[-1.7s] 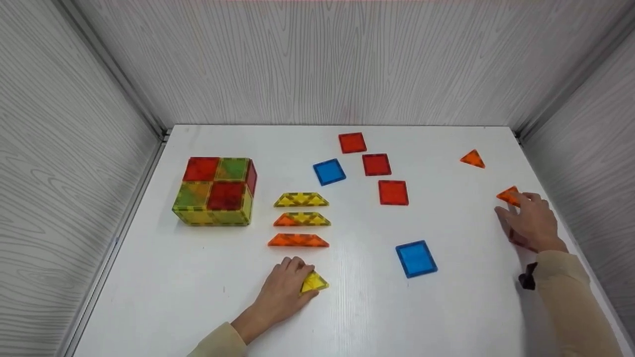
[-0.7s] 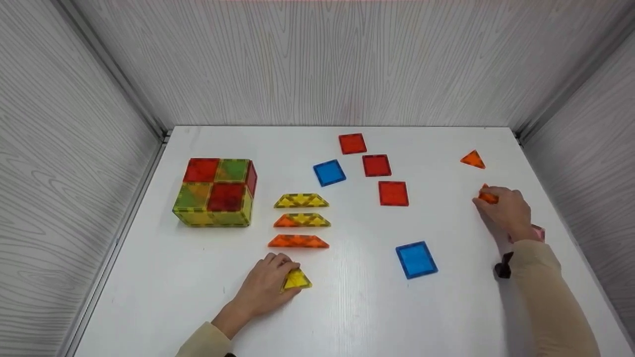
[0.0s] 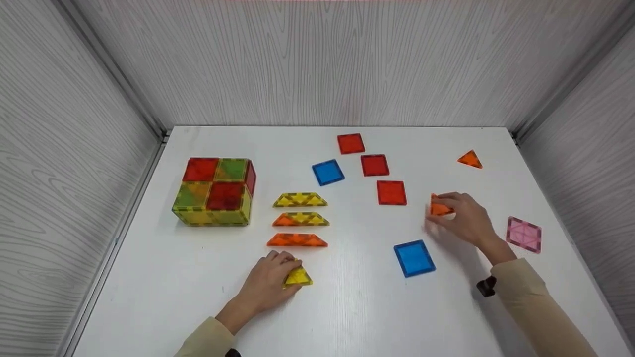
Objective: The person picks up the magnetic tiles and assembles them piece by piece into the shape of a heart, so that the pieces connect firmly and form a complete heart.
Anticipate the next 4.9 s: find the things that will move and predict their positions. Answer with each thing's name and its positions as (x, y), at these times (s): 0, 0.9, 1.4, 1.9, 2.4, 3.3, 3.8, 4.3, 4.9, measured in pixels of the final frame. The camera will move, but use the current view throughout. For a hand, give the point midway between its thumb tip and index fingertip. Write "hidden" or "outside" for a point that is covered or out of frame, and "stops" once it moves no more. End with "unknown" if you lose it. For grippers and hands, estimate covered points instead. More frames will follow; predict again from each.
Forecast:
yellow triangle tile: (298, 278) (322, 275) (331, 276) stops
orange triangle tile: (440, 206) (347, 259) (344, 269) stops
orange triangle tile: (470, 160) (470, 160) (470, 160) (470, 160) (470, 160) (470, 169) (462, 188) (464, 189) (468, 198)
left hand: (299, 270) (321, 267) (330, 268) (330, 269) (329, 271) (328, 271) (329, 271) (329, 271) (332, 265)
right hand: (426, 205) (337, 259) (334, 271) (383, 223) (447, 181) (457, 175) (455, 190) (453, 185) (460, 193)

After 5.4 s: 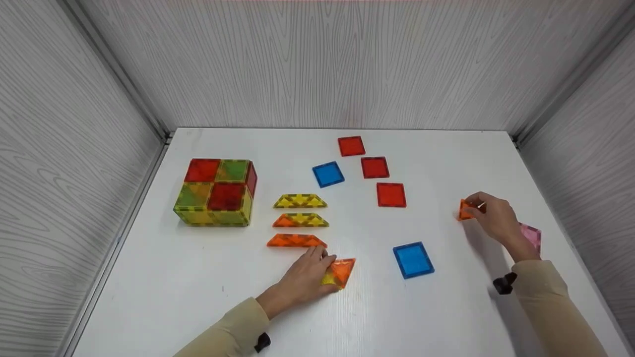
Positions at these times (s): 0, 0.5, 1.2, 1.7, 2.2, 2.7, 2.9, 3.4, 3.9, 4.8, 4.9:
yellow triangle tile: (329, 280) (326, 282) (312, 263) (317, 262) (306, 265) (286, 264) (280, 263) (277, 263) (278, 264) (306, 270) (306, 270)
orange triangle tile: (342, 269) (339, 270) (330, 263) (333, 264) (324, 266) (308, 266) (304, 266) (297, 264) (297, 265) (325, 270) (325, 270)
orange triangle tile: (465, 210) (434, 221) (366, 254) (347, 265) (342, 267) (326, 267) (323, 270) (317, 267) (317, 267) (344, 273) (344, 273)
blue square tile: (413, 260) (413, 260) (413, 260) (413, 260) (413, 260) (410, 262) (412, 262) (406, 260) (375, 249) (352, 252) (352, 252)
left hand: (334, 268) (329, 265) (322, 259) (326, 259) (314, 261) (295, 262) (288, 260) (277, 260) (277, 260) (306, 265) (304, 263)
right hand: (462, 201) (432, 212) (364, 247) (347, 261) (359, 260) (396, 259) (402, 258) (394, 256) (367, 247) (344, 250) (344, 249)

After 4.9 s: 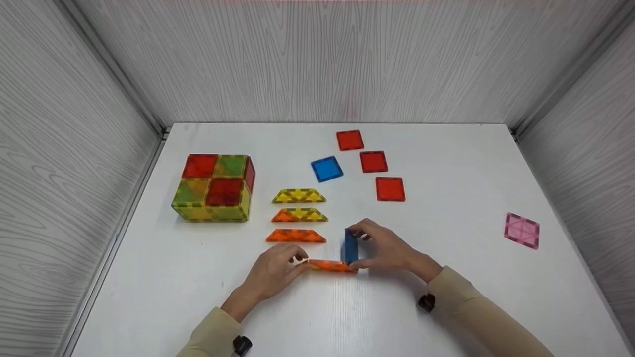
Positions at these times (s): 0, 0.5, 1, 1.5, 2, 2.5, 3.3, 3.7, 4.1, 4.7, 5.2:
orange trapezoid of tiles: (296, 235) (296, 235) (296, 235) (296, 236) (311, 237) (321, 236) stops
pink square tile: (522, 230) (522, 230) (522, 230) (522, 230) (522, 230) (522, 230) (521, 229) (521, 229) (505, 231) (421, 223) (341, 241)
left hand: (304, 258) (306, 260) (305, 261) (279, 231) (294, 232) (306, 230) (296, 234) stops
right hand: (343, 244) (344, 244) (342, 246) (339, 245) (338, 245) (338, 245) (474, 214) (510, 226) (499, 229) (417, 223) (338, 241)

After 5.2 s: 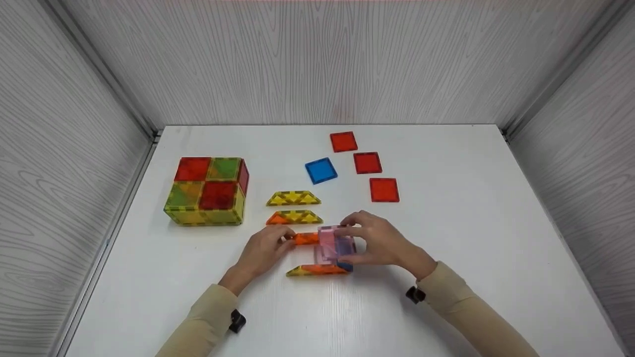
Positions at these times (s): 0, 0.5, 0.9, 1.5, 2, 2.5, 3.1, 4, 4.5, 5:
pink square tile: (336, 243) (318, 249) stops
red square tile: (384, 190) (384, 190) (384, 190) (384, 190) (379, 207) (372, 214) (349, 230) (301, 245) (293, 255) (292, 252)
left hand: (291, 236) (291, 236) (291, 236) (291, 237) (291, 236) (302, 226) (340, 227) (302, 242) (292, 252) (293, 251)
right hand: (333, 243) (314, 249) (340, 220) (384, 187) (380, 205) (372, 212) (349, 226) (335, 241) stops

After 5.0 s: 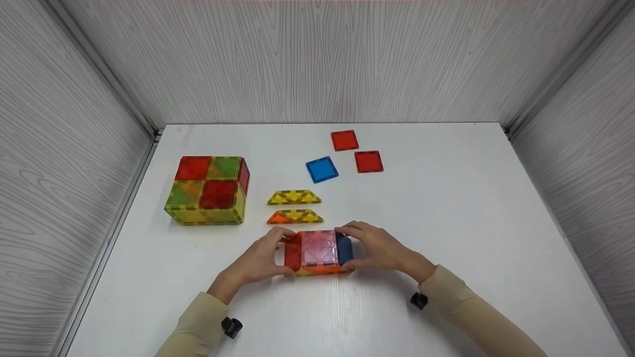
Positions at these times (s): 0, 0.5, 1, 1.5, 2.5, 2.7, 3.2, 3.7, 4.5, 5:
blue square tile: (344, 249) (344, 252) (348, 260) (341, 265) (258, 250) (245, 245) (226, 233) (225, 230) stops
orange trapezoid of tiles: hidden hidden (321, 242) (312, 251) (227, 244) (214, 240) (196, 228) (197, 223) stops
pink square tile: (319, 248) (319, 253) (321, 265) (313, 278) (231, 265) (220, 260) (204, 248) (198, 243) stops
red square tile: (293, 252) (293, 256) (294, 261) (285, 264) hidden hidden hidden hidden hidden hidden
left hand: (294, 250) (293, 253) (293, 256) (291, 248) (206, 242) (193, 238) (176, 229) (184, 223) (276, 208) (284, 210)
right hand: (333, 244) (333, 248) (335, 240) (325, 250) (245, 240) (232, 235) (216, 224) (228, 223) (359, 164) (367, 172)

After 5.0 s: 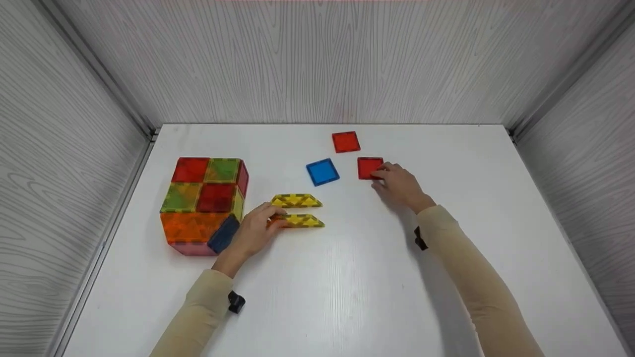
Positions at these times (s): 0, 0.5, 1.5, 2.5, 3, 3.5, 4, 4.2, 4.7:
dark red square tile: (371, 169) (376, 188) (374, 203) (361, 215) (360, 216) (358, 216) (358, 216) (359, 216) (368, 219)
yellow and orange trapezoid of tiles: (298, 221) (309, 223) (322, 227) (337, 232) (335, 233) (335, 233) (335, 233) (335, 233) (344, 234)
yellow trapezoid of tiles: (296, 200) (296, 200) (296, 200) (296, 200) (296, 200) (309, 200) (334, 201) (336, 202) (341, 206)
left hand: (283, 214) (293, 217) (308, 221) (323, 225) (284, 188) (295, 191) (322, 193) (326, 194) (314, 167)
right hand: (368, 175) (375, 196) (362, 200) (350, 207) (350, 208) (349, 210) (349, 210) (350, 210) (358, 212)

